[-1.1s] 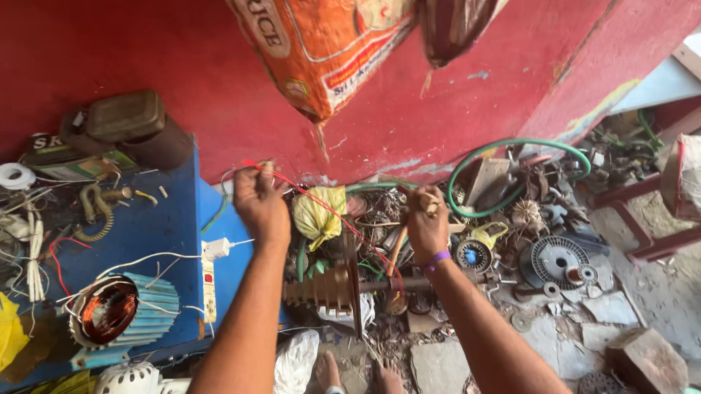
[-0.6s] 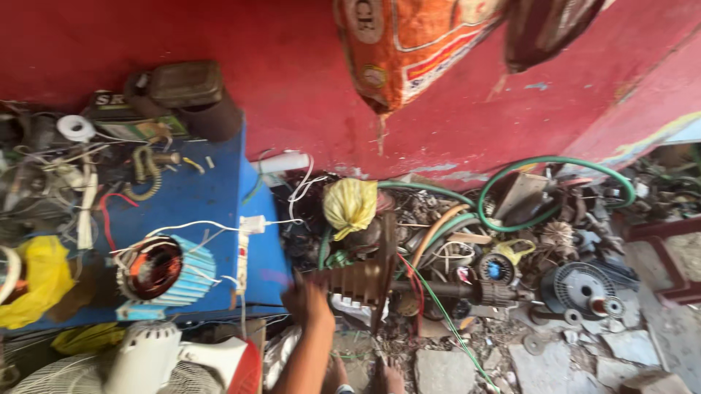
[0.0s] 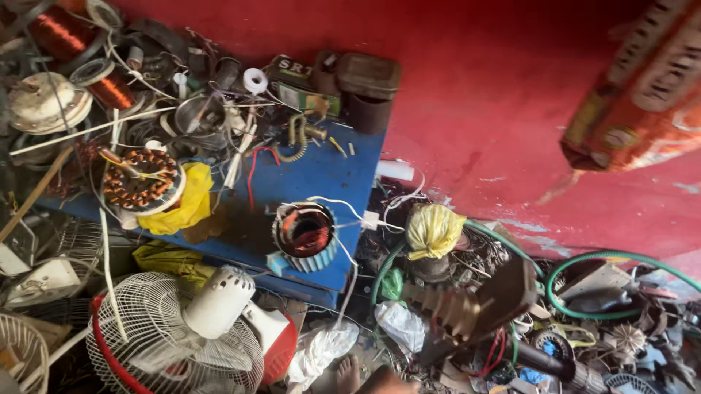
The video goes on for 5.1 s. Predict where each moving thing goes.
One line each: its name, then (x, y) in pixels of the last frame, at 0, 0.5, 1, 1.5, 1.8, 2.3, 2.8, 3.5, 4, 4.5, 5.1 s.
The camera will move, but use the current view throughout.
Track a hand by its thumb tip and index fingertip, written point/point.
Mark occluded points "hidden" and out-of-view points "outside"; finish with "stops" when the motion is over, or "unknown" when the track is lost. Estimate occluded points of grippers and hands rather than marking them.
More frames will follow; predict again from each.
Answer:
left hand: (442, 390)/(425, 387) (314, 264)/(291, 216) (308, 266)/(302, 239) (299, 259)/(304, 248) (303, 264)/(303, 253) (308, 265)/(300, 254) (306, 264)/(300, 258) (305, 264)/(304, 250) (304, 260)/(297, 246) (304, 258)/(296, 248) (307, 260)/(304, 248)
right hand: (499, 359)/(501, 349) (367, 173)/(369, 158) (315, 250)/(295, 211) (320, 256)/(319, 232) (322, 264)/(310, 246) (326, 266)/(317, 241) (337, 268)/(319, 250) (330, 264)/(317, 246) (324, 263)/(308, 247) (328, 259)/(309, 244) (329, 267)/(311, 249)

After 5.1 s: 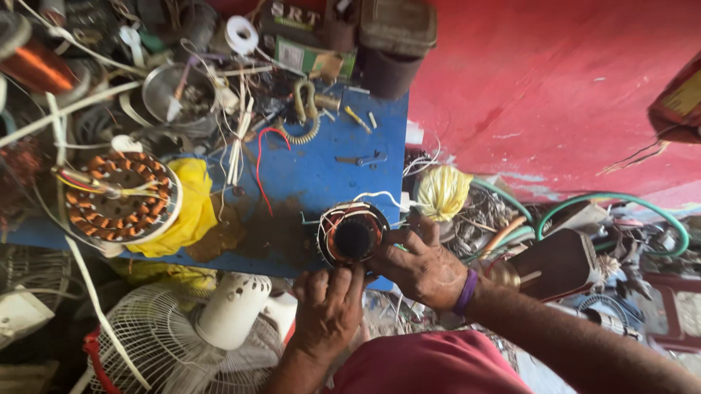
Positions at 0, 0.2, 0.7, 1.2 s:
left hand: (363, 275)/(359, 261) (356, 283)/(356, 262) (355, 290)/(356, 265) (293, 233)/(279, 211)
right hand: (390, 278)/(368, 262) (391, 274)/(372, 260) (411, 286)/(396, 265) (457, 298)/(454, 282)

